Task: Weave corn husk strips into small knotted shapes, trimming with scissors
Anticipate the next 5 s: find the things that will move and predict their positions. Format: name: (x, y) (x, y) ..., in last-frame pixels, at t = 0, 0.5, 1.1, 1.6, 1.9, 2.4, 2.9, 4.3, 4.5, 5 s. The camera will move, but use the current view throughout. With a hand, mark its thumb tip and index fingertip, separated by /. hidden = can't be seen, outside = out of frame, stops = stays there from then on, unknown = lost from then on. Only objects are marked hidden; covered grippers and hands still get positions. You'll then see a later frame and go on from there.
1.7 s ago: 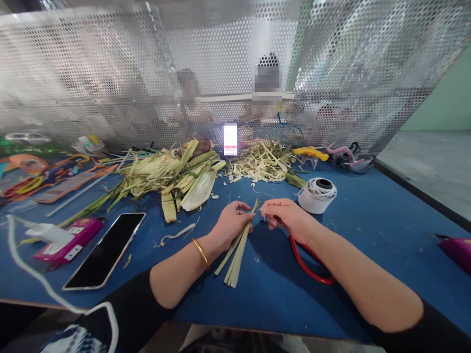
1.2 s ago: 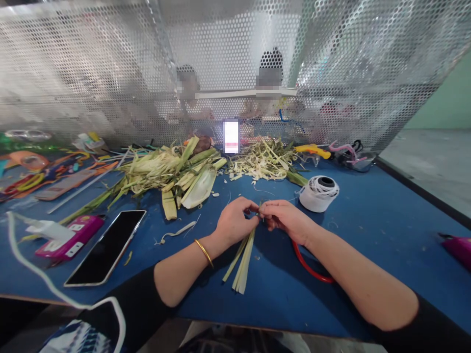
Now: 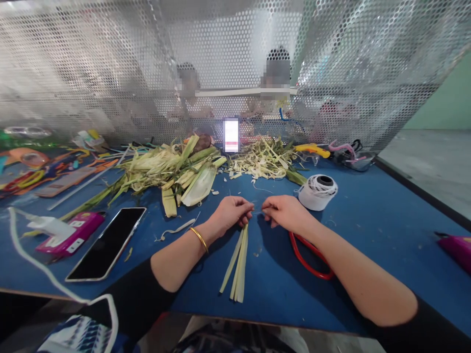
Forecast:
bundle of pale green corn husk strips: (241, 253) (240, 258) (239, 261) (239, 254) (240, 249) (241, 249) (244, 246) (231, 242) (233, 241) (235, 239)
left hand: (255, 205)/(253, 212) (256, 215)/(258, 219) (261, 216)/(260, 223) (257, 210)/(256, 215) (255, 212)/(255, 211) (257, 214)/(255, 212) (259, 214)/(256, 210) (255, 203)/(256, 205) stops
right hand: (265, 212)/(260, 215) (256, 203)/(261, 210) (262, 195)/(254, 193) (258, 211)/(262, 218) (258, 219)/(261, 224) (260, 221)/(261, 225) (256, 210)/(256, 205) (259, 210)/(254, 206) (258, 207)/(257, 205) (257, 206)/(260, 207)

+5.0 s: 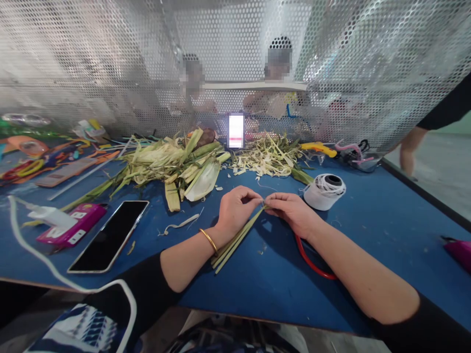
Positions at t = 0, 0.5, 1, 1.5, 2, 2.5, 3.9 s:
left hand: (260, 200)/(261, 202) (259, 200)/(258, 205) (250, 206)/(253, 212) (254, 194)/(255, 201) (259, 197)/(256, 203) (260, 204)/(258, 209) (265, 209)/(267, 217)
right hand: (264, 203)/(266, 204) (267, 201)/(271, 202) (272, 195)/(275, 199) (265, 200)/(270, 204) (265, 203)/(268, 208) (264, 202)/(267, 206) (269, 208)/(261, 206)

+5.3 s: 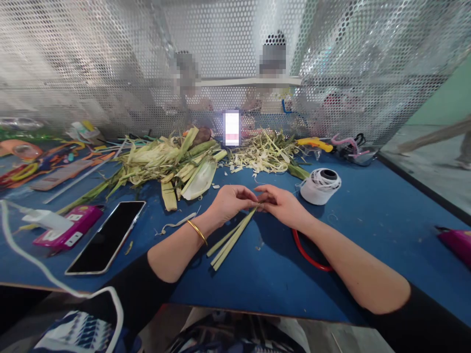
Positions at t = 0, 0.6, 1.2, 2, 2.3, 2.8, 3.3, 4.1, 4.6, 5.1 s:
bundle of pale green corn husk strips: (235, 234) (231, 235) (234, 235) (235, 222) (245, 238) (243, 238) (244, 233) (222, 223) (220, 176) hidden
scissors with red and yellow handles: (302, 241) (302, 241) (302, 241) (302, 241) (302, 241) (302, 241) (302, 241) (302, 241) (300, 228) (285, 223)
left hand: (258, 205)/(257, 204) (250, 201)/(254, 200) (256, 200)/(257, 202) (246, 190)/(245, 197) (254, 190)/(248, 198) (251, 193)/(248, 200) (257, 188)/(253, 194) (256, 189)/(247, 198) (236, 175)/(228, 185) unknown
right hand: (260, 208)/(253, 194) (258, 204)/(251, 198) (254, 205)/(255, 204) (260, 194)/(261, 199) (257, 198)/(260, 204) (256, 202)/(259, 207) (255, 199)/(254, 203) (252, 208)/(247, 216) (314, 236)/(302, 224) (280, 232)/(269, 207)

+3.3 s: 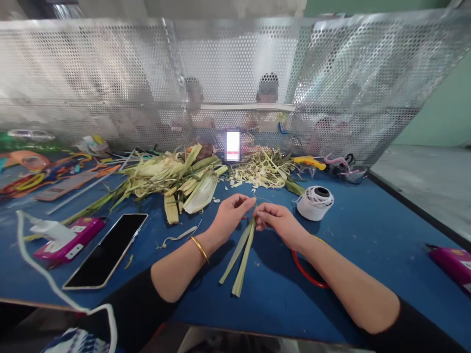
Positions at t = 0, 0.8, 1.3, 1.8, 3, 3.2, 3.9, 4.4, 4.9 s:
bundle of pale green corn husk strips: (245, 247) (224, 236) (223, 191) hidden (227, 195) (227, 194) (220, 230) (235, 224) (262, 182)
scissors with red and yellow handles: (302, 258) (302, 258) (298, 243) (283, 236) (259, 235) (259, 233) (267, 231) stops
left hand: (257, 203)/(253, 208) (257, 204)/(248, 212) (238, 190)/(230, 200) unknown
right hand: (255, 214)/(254, 218) (252, 223)/(247, 230) (312, 251)/(300, 239) (279, 246)/(268, 222) (268, 204)/(240, 229) (262, 205)/(243, 227) (236, 206)/(239, 213) (270, 191)/(264, 177) (256, 195)/(253, 199)

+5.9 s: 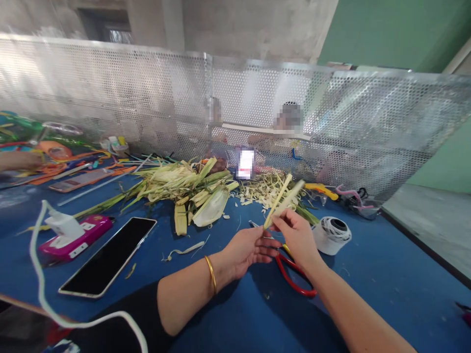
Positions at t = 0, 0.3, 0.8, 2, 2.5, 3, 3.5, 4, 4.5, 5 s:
bundle of pale green corn husk strips: (277, 205) (275, 207) (259, 220) (266, 215) (258, 215) (267, 225) (278, 249) (267, 229) (261, 224) (261, 223)
left hand: (263, 226)/(272, 236) (275, 232)/(276, 241) (257, 214)/(266, 225) (261, 216)/(266, 227) (253, 216)/(260, 220) (261, 224)/(267, 234) (276, 250)/(274, 258) (266, 225)/(272, 236) (257, 216)/(265, 223) (254, 212)/(265, 217)
right hand: (270, 217)/(272, 222) (271, 219)/(270, 224) (271, 222)/(268, 227) (275, 218)/(274, 222) (276, 220)/(271, 222) (272, 215)/(273, 222) (268, 221)/(272, 230) (277, 216)/(276, 213) (274, 222)/(271, 227) (267, 225)/(271, 231)

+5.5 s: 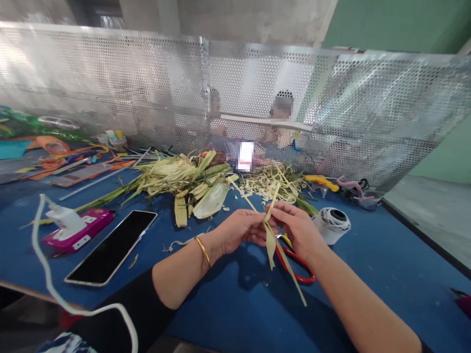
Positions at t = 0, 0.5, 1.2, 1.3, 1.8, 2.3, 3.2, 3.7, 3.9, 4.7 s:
bundle of pale green corn husk strips: (267, 222) (269, 228) (258, 213) (254, 213) (254, 222) (257, 218) (245, 215) (267, 217) (266, 217) (257, 222)
left hand: (270, 215)/(277, 226) (283, 235)/(278, 243) (260, 208)/(266, 211) (256, 207)/(265, 208) (255, 209)/(260, 209) (269, 228)/(270, 235) (248, 204)/(254, 206) (264, 211)/(269, 219) (266, 213)/(269, 220) (255, 209)/(260, 213)
right hand: (269, 211)/(268, 210) (267, 214)/(271, 220) (266, 217)/(265, 212) (267, 217)/(265, 210) (260, 230)/(250, 226) (266, 220)/(261, 212) (256, 238)/(247, 234) (271, 218)/(266, 222) (271, 210)/(273, 221) (263, 222)/(257, 221)

